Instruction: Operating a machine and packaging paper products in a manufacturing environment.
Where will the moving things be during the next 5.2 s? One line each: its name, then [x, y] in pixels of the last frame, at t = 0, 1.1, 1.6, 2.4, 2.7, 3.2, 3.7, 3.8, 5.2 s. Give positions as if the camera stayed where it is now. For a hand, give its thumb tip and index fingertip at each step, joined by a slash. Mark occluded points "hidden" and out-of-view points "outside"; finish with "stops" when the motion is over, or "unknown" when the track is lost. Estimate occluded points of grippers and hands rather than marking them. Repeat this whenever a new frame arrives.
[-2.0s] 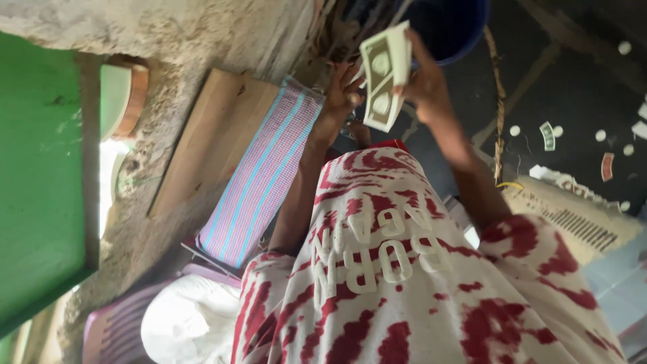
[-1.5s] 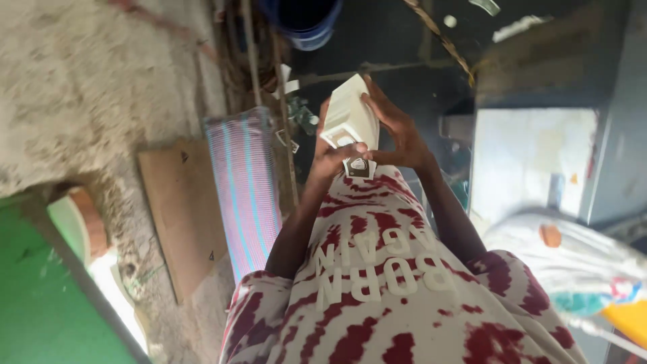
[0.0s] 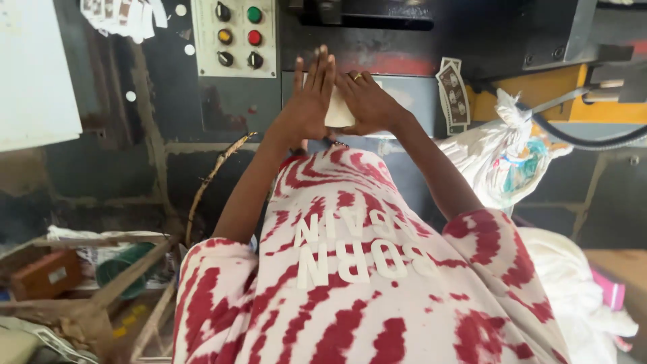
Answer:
thick stack of paper cup blanks: [339, 107] [321, 105] [318, 103] [307, 86] [306, 84] [301, 83] [323, 95] [325, 98] [314, 93]
single curved paper cup blank: hidden hidden [322, 74] [237, 69] [256, 63] [346, 87] [419, 81] [451, 87] [465, 99]
left hand: [333, 128]/[328, 57] [302, 129]/[290, 79] [297, 103]/[289, 79] [236, 96]/[236, 93] [242, 92]/[242, 92] [310, 99]/[309, 94] [316, 105]/[315, 99] [314, 110]/[313, 98] [297, 94]/[295, 90]
right hand: [336, 130]/[336, 74] [330, 130]/[357, 76] [327, 130]/[354, 78] [328, 81]/[335, 87] [321, 82]/[353, 62] [348, 94]/[355, 75] [424, 98]/[425, 95] [442, 106]/[441, 103] [341, 101]/[351, 85]

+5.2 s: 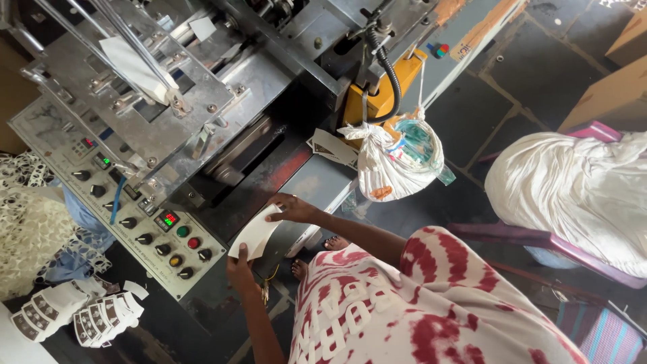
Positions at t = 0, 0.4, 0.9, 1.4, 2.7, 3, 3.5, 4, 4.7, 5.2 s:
thick stack of paper cup blanks: [255, 233] [301, 225] [275, 224] [270, 230] [223, 256] [226, 252] [226, 252] [226, 252] [226, 252] [224, 260]
thin bunch of paper cup blanks: hidden hidden hidden hidden hidden [268, 256] [282, 243] [285, 221] [282, 204] [286, 200]
left hand: [243, 244]/[242, 243] [283, 227]/[281, 224] [273, 251]/[250, 218] [278, 254]/[241, 230] [230, 267]/[213, 262] [273, 264]/[254, 251] [287, 254]/[269, 244] [280, 246]/[273, 236] [273, 210]/[263, 199] [230, 266]/[217, 253]
right hand: [269, 220]/[270, 206] [322, 223]/[326, 212] [299, 231]/[278, 195] [292, 231]/[276, 194] [236, 252]/[232, 247] [281, 251]/[269, 240] [291, 241]/[282, 228] [290, 228]/[284, 217] [288, 199]/[283, 182] [236, 250]/[225, 247]

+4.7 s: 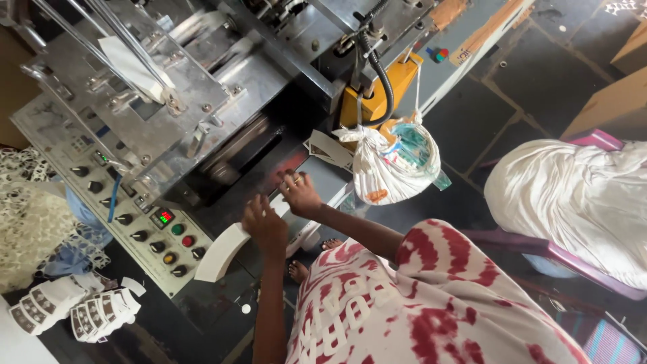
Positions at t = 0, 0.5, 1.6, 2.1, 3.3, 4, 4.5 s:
thin bunch of paper cup blanks: hidden hidden [274, 249] [280, 229] [282, 200] stops
left hand: [268, 211]/[259, 200] [224, 266]/[212, 253] [279, 259]/[262, 249] [273, 249]/[269, 241] [223, 268]/[209, 263] [274, 263]/[257, 251] [277, 256]/[261, 249]
right hand: [284, 200]/[279, 183] [230, 250]/[220, 247] [285, 246]/[274, 232] [286, 232]/[278, 220] [234, 252]/[222, 251] [279, 252]/[274, 244] [280, 246]/[273, 234]

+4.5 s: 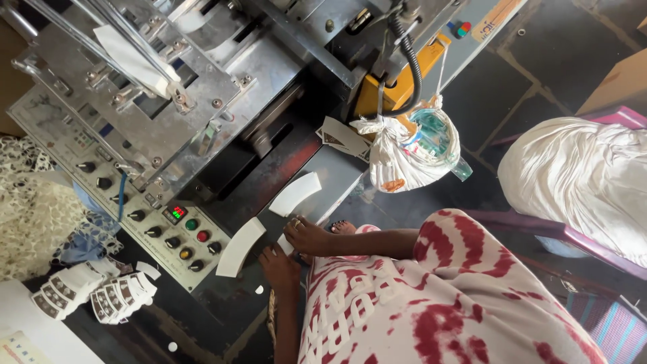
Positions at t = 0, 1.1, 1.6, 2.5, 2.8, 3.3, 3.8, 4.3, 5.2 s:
thin bunch of paper cup blanks: [286, 244] [283, 195] [298, 190] [298, 190] [298, 190] [298, 190] hidden hidden hidden
thin bunch of paper cup blanks: hidden hidden hidden [278, 256] [287, 244] [290, 241] [299, 193] stops
left hand: [293, 252]/[277, 245] [285, 198]/[279, 193] [250, 242]/[240, 239] [282, 263]/[265, 250] [292, 255]/[273, 245] [289, 254]/[280, 249] [289, 209]/[275, 204] [259, 230]/[247, 224] [290, 262]/[271, 249]
right hand: [296, 242]/[288, 230] [297, 188]/[299, 177] [279, 208]/[268, 197] [294, 253]/[271, 240] [298, 243]/[285, 229] [298, 241]/[292, 233] [300, 196]/[305, 183] [286, 206]/[279, 195] [302, 239]/[281, 231]

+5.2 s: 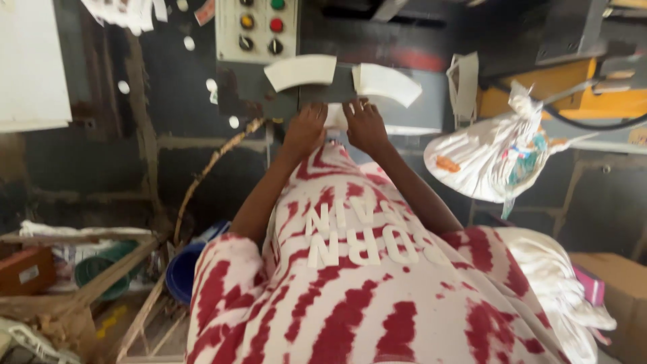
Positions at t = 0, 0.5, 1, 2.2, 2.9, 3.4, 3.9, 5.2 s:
thin bunch of paper cup blanks: [336, 116] [332, 120] [333, 125] [396, 82] [389, 90] [389, 94] [389, 94] hidden
thin bunch of paper cup blanks: hidden hidden hidden hidden hidden hidden [324, 112] [397, 91]
left hand: [325, 131]/[324, 104] [320, 126]/[319, 109] [320, 132]/[322, 112] [386, 80]/[383, 61] [368, 93]/[384, 71] [292, 88]/[287, 65] [318, 126]/[315, 97] [388, 94]/[387, 77]
right hand: [351, 125]/[347, 100] [347, 127]/[345, 109] [348, 130]/[347, 111] [403, 85]/[427, 71] [395, 111]/[404, 71] [320, 83]/[309, 68] [339, 124]/[332, 103] [405, 97]/[413, 95]

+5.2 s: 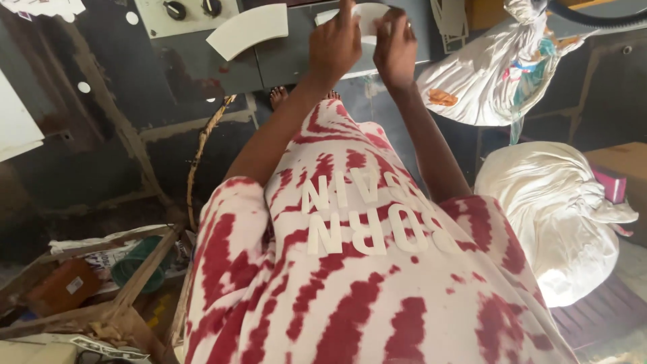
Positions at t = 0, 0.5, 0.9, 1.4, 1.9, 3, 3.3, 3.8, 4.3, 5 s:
thin bunch of paper cup blanks: hidden hidden [286, 60] [312, 73] [358, 35] [356, 24] [356, 24] [356, 24] [356, 24] hidden
thin bunch of paper cup blanks: hidden hidden hidden hidden hidden hidden [294, 69] [309, 73] [312, 78] [360, 17]
left hand: [356, 23]/[350, 2] [249, 45]/[237, 27] [280, 80]/[267, 50] [302, 82]/[297, 62] [341, 51]/[336, 31] [249, 52]/[240, 28] [287, 87]/[279, 58] [300, 83]/[294, 62] [301, 79]/[297, 65] [349, 19]/outside
right hand: [376, 24]/[385, 18] [275, 39]/[257, 22] [310, 69]/[290, 41] [325, 77]/[321, 55] [369, 33]/[385, 14] unknown

